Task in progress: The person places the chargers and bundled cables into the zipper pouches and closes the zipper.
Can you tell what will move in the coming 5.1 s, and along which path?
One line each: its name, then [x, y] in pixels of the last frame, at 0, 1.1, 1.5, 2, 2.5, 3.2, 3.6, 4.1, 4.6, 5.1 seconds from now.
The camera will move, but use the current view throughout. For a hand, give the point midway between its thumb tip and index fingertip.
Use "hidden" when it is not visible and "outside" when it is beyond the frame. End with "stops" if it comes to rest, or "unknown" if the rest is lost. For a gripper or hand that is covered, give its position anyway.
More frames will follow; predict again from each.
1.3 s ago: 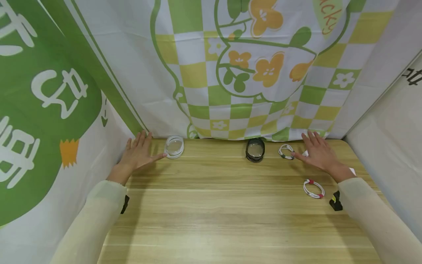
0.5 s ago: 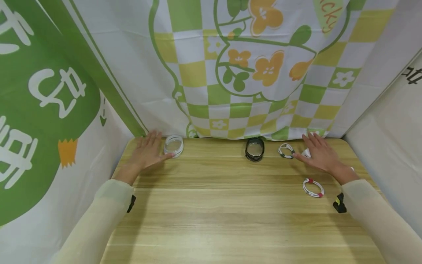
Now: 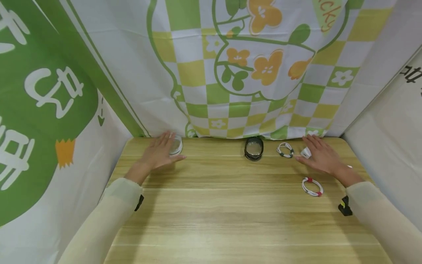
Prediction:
round black zipper pouch: [254, 148] [254, 148] [254, 148] [254, 148] [254, 148] [254, 148] [254, 148] [251, 150] [248, 152] [240, 153]
left hand: [175, 144] [214, 149] [225, 150] [238, 150] unknown
right hand: [292, 147] [294, 163] [295, 168] [296, 177] [297, 183] [297, 184] [298, 184] [298, 184] [298, 183] [295, 179]

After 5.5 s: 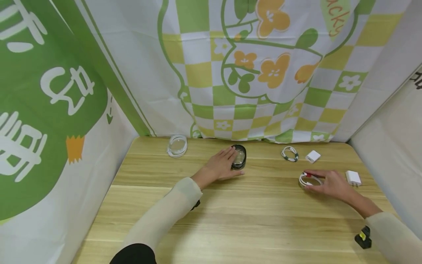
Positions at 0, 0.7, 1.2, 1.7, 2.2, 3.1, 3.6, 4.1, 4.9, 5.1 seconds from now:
coiled white cable with red ties: [311, 180] [300, 173] [295, 168] [291, 165] [288, 164] [284, 162] [280, 162] [275, 160] [265, 158] [262, 158]
right hand: [297, 179] [287, 171] [282, 167] [278, 164] [276, 163] [272, 162] [268, 161] [263, 160] [253, 157] [249, 157]

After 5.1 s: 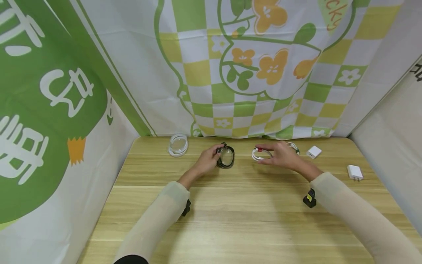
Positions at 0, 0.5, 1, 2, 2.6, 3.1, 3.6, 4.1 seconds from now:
coiled white cable with red ties: [262, 155] [255, 155] [250, 154] [237, 152] [230, 152] [227, 152] stops
right hand: [250, 154] [243, 154] [239, 153] [226, 152] [221, 151] [217, 152] stops

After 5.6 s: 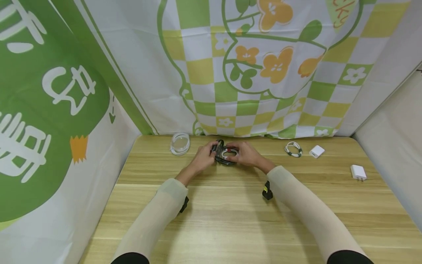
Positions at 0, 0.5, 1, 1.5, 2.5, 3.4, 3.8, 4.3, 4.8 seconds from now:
right hand: [220, 151] [221, 152] [220, 152] [224, 151] [233, 148] [248, 150] [256, 151] [269, 151] [282, 152]

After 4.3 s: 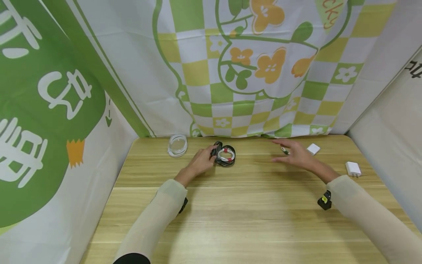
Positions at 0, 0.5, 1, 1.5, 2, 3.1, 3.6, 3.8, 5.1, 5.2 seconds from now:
right hand: [265, 150] [279, 151] [293, 152] [304, 155] [316, 156] [332, 163] [336, 164] stops

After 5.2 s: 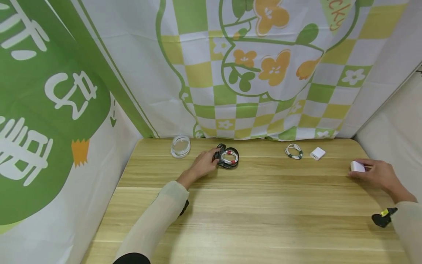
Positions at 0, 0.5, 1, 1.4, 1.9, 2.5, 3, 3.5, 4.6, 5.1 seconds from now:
larger white wall charger: [357, 167] [354, 163] [344, 160] [336, 158] [326, 155] [314, 152] [308, 153] [301, 153] [290, 154] [286, 153]
right hand: [342, 167] [339, 163] [329, 160] [321, 158] [312, 155] [300, 153] [294, 153] [289, 154] [277, 154] [273, 154]

